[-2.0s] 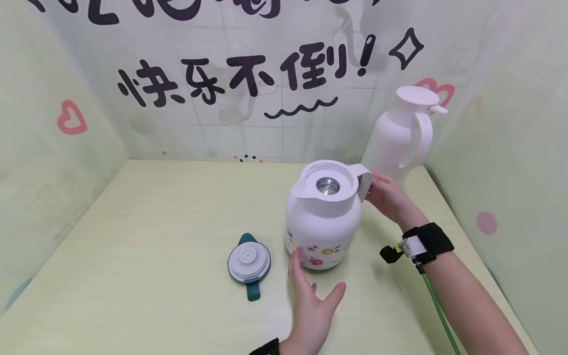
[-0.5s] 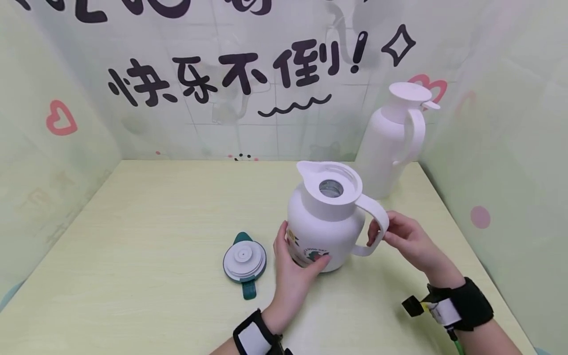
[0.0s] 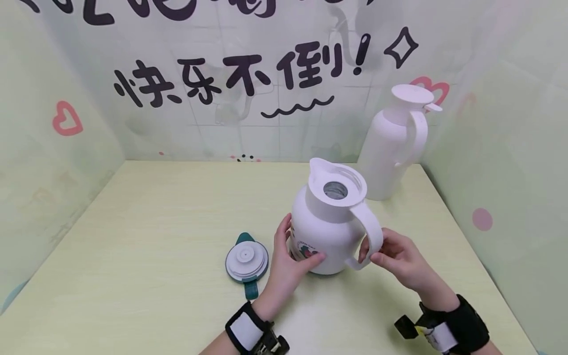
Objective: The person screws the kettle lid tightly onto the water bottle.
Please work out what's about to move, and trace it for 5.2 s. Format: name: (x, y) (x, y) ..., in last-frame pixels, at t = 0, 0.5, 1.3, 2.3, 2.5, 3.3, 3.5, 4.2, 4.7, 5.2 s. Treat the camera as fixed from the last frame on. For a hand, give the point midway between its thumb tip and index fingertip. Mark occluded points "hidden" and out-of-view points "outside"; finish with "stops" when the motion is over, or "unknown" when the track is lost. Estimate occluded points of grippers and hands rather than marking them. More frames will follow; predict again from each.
left hand: (299, 232) (294, 226) (291, 224) (291, 222) (291, 222) (290, 225) (291, 225) (292, 224) (290, 223) (258, 219)
right hand: (359, 251) (341, 258) (324, 264) (318, 269) (318, 269) (316, 276) (316, 272) stops

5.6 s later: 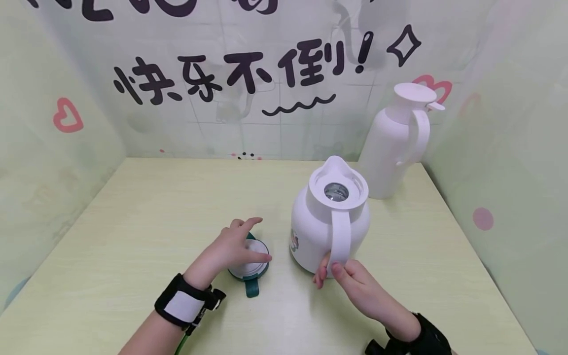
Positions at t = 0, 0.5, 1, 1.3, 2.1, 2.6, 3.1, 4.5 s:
green and white kettle lid: (250, 259) (258, 256) (260, 254) (260, 255) (260, 255) (260, 245) (262, 236) (267, 197)
left hand: (258, 237) (262, 251) (259, 254) (259, 249) (253, 249) (253, 237) (256, 225) (260, 189)

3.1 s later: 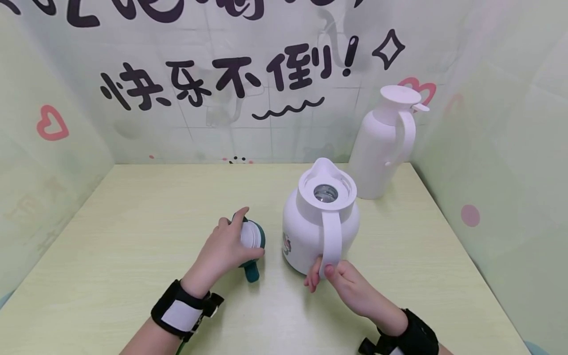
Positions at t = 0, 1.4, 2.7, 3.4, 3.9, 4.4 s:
green and white kettle lid: (248, 238) (249, 198) (251, 179) (258, 173) (269, 168) (294, 166)
left hand: (248, 228) (250, 192) (242, 175) (248, 177) (259, 173) (285, 174)

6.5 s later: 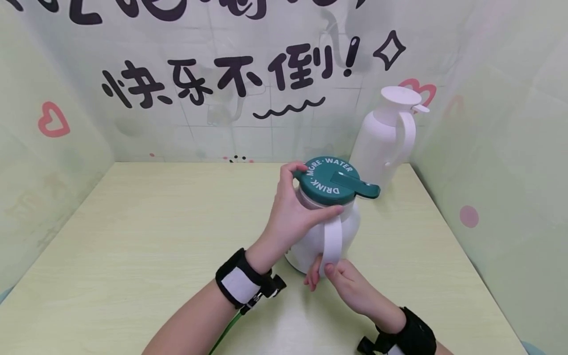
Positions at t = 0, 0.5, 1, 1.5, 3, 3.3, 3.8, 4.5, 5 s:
left hand: (314, 185) (313, 170) (328, 169) (336, 170) (333, 185) (331, 187) (339, 180) stops

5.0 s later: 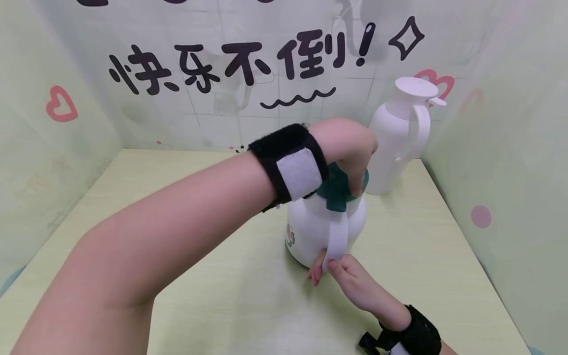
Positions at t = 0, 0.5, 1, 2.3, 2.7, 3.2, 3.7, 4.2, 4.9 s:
left hand: (351, 179) (349, 182) (349, 182) (346, 180) (346, 180) (344, 183) (345, 184) (358, 170) (349, 173)

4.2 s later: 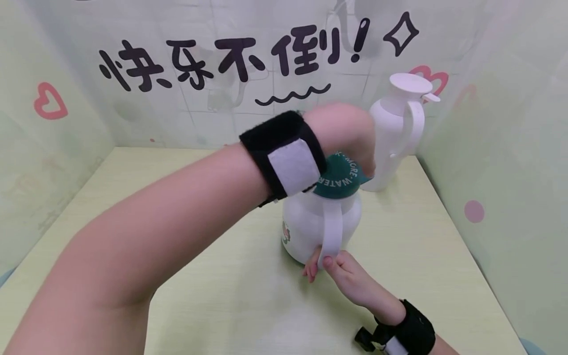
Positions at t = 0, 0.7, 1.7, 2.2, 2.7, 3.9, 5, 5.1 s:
left hand: (353, 167) (344, 170) (340, 175) (338, 177) (336, 178) (343, 169) (344, 175) (344, 175)

